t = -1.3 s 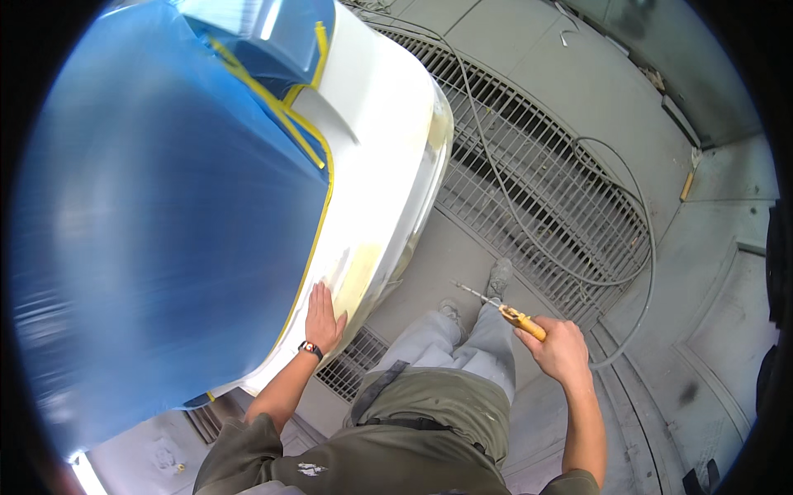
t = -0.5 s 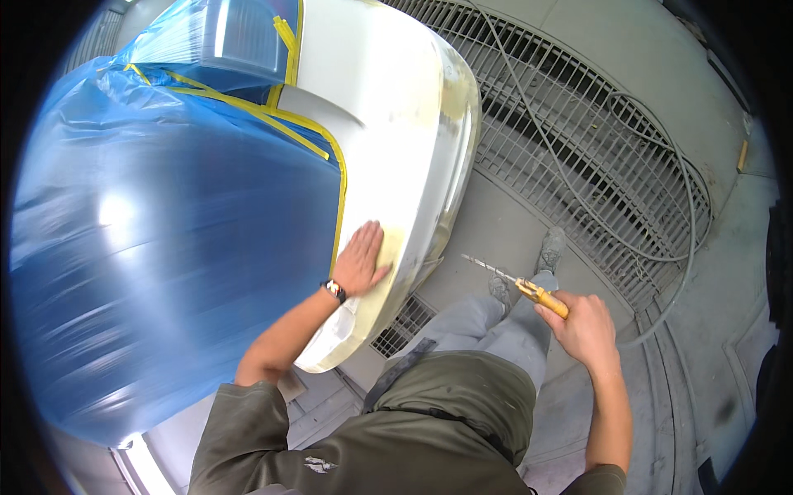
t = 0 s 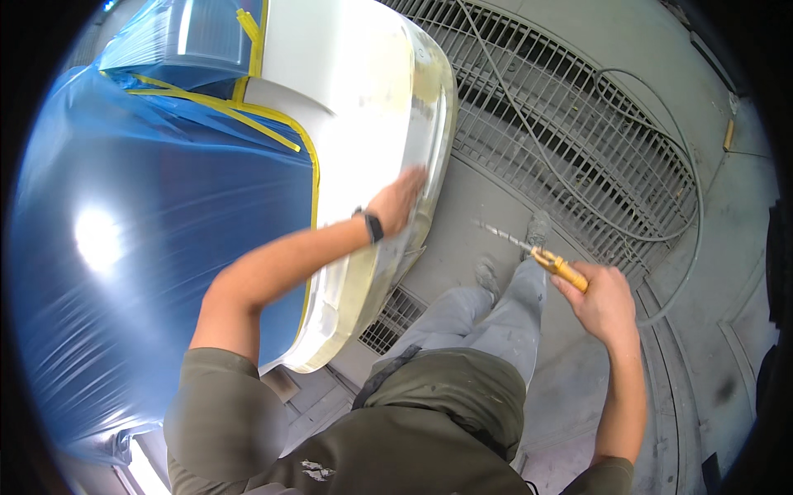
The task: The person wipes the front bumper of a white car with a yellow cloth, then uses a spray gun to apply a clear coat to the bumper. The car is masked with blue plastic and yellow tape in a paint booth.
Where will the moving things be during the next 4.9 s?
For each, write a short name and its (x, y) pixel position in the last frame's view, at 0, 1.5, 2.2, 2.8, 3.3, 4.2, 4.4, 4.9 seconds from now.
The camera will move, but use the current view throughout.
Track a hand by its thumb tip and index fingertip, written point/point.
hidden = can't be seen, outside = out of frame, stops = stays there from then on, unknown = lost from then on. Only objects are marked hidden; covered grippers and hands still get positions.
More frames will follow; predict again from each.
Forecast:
yellow air blow gun with metal nozzle and hose: (554, 264) (448, 349) (447, 345) (446, 342) (446, 342) (450, 343) (451, 338) (451, 355)
left hand: (403, 213)/(421, 181) (315, 163)/(310, 164) (310, 175)/(313, 171) (318, 179)/(312, 173) (314, 174)/(320, 171) (300, 214)/(313, 177) (300, 222)/(312, 192) (405, 349)/(389, 337)
right hand: (555, 284)/(568, 277) (452, 360)/(464, 351) (451, 355)/(463, 346) (449, 353)/(461, 344) (450, 352)/(462, 343) (454, 353)/(464, 344) (457, 348)/(468, 340) (453, 368)/(459, 354)

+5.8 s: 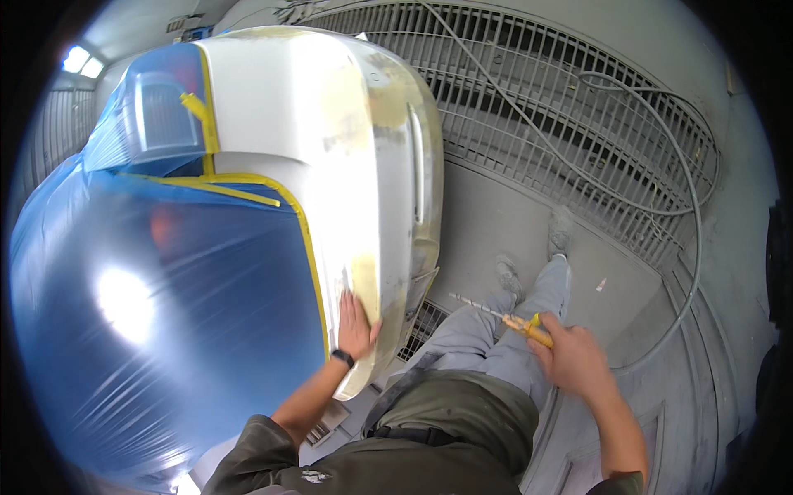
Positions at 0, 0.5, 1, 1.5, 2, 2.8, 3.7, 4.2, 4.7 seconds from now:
yellow air blow gun with metal nozzle and hose: (525, 327) (553, 304) (537, 324) (510, 381) (472, 419) (479, 428) (463, 428) (460, 449) (419, 451)
left hand: (382, 316)/(358, 288) (429, 239)/(436, 210) (413, 266)/(422, 258) (402, 275)/(409, 249) (396, 340)/(407, 318) (410, 268)/(416, 236) (383, 324)/(355, 300) (371, 365)/(350, 351) (361, 376)/(344, 362)
right hand: (535, 344)/(545, 321) (561, 321)/(572, 303) (544, 337)/(554, 325) (509, 394)/(523, 383) (472, 430)/(486, 421) (475, 440)/(491, 433) (462, 439)/(472, 430) (459, 458)/(467, 451) (418, 457)/(424, 454)

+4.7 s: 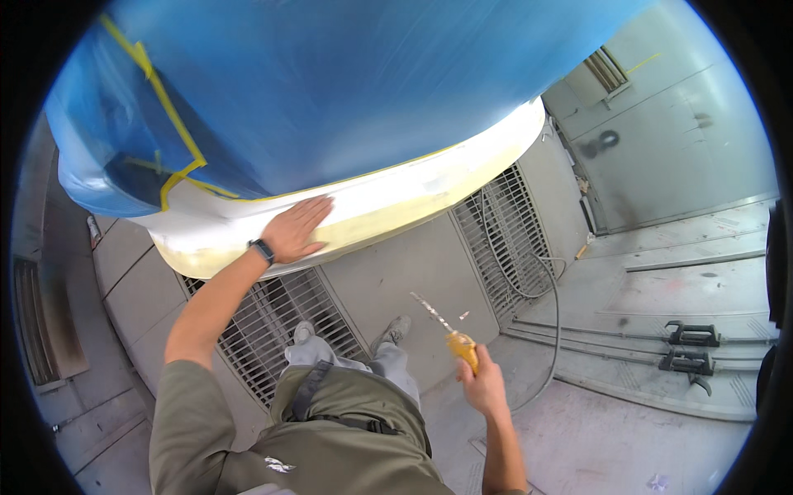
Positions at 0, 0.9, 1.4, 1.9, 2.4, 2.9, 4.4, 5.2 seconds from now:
yellow air blow gun with metal nozzle and hose: (462, 346) (361, 364) (358, 368) (375, 374) (469, 339) (414, 359) (301, 383) (259, 418)
left hand: (322, 244)/(328, 204) (231, 251)/(245, 222) (233, 254)/(243, 223) (252, 277)/(275, 243) (428, 208)/(447, 197) (279, 250)/(309, 246) (246, 248)/(268, 240) (209, 260)/(244, 256)
right hand: (456, 363)/(463, 355) (358, 378)/(368, 377) (355, 383)/(364, 379) (374, 385)/(387, 376) (464, 348)/(467, 348) (415, 368)/(417, 367) (297, 393)/(306, 394) (258, 429)/(268, 427)

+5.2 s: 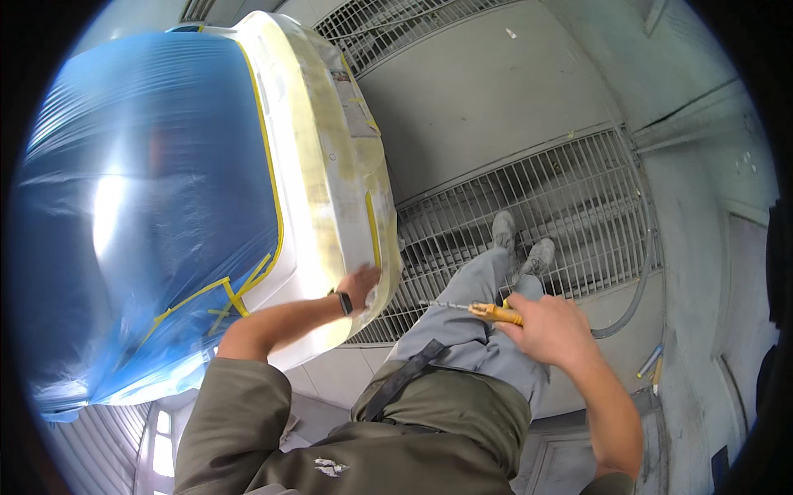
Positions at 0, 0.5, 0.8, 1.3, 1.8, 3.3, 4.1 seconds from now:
yellow air blow gun with metal nozzle and hose: (493, 312) (490, 355) (453, 406) (428, 433) (413, 442) (403, 415) (405, 386)
left hand: (369, 298)/(377, 262) (379, 249)/(377, 212) (365, 316)/(378, 295) (354, 334)/(361, 310) (313, 288)/(303, 258) (378, 296)/(394, 274) (358, 294)/(370, 281)
right hand: (505, 322)/(520, 306) (489, 369)/(506, 364) (456, 416)/(471, 409) (430, 443)/(443, 442) (408, 450)/(421, 448) (405, 423)/(415, 419) (403, 394)/(409, 395)

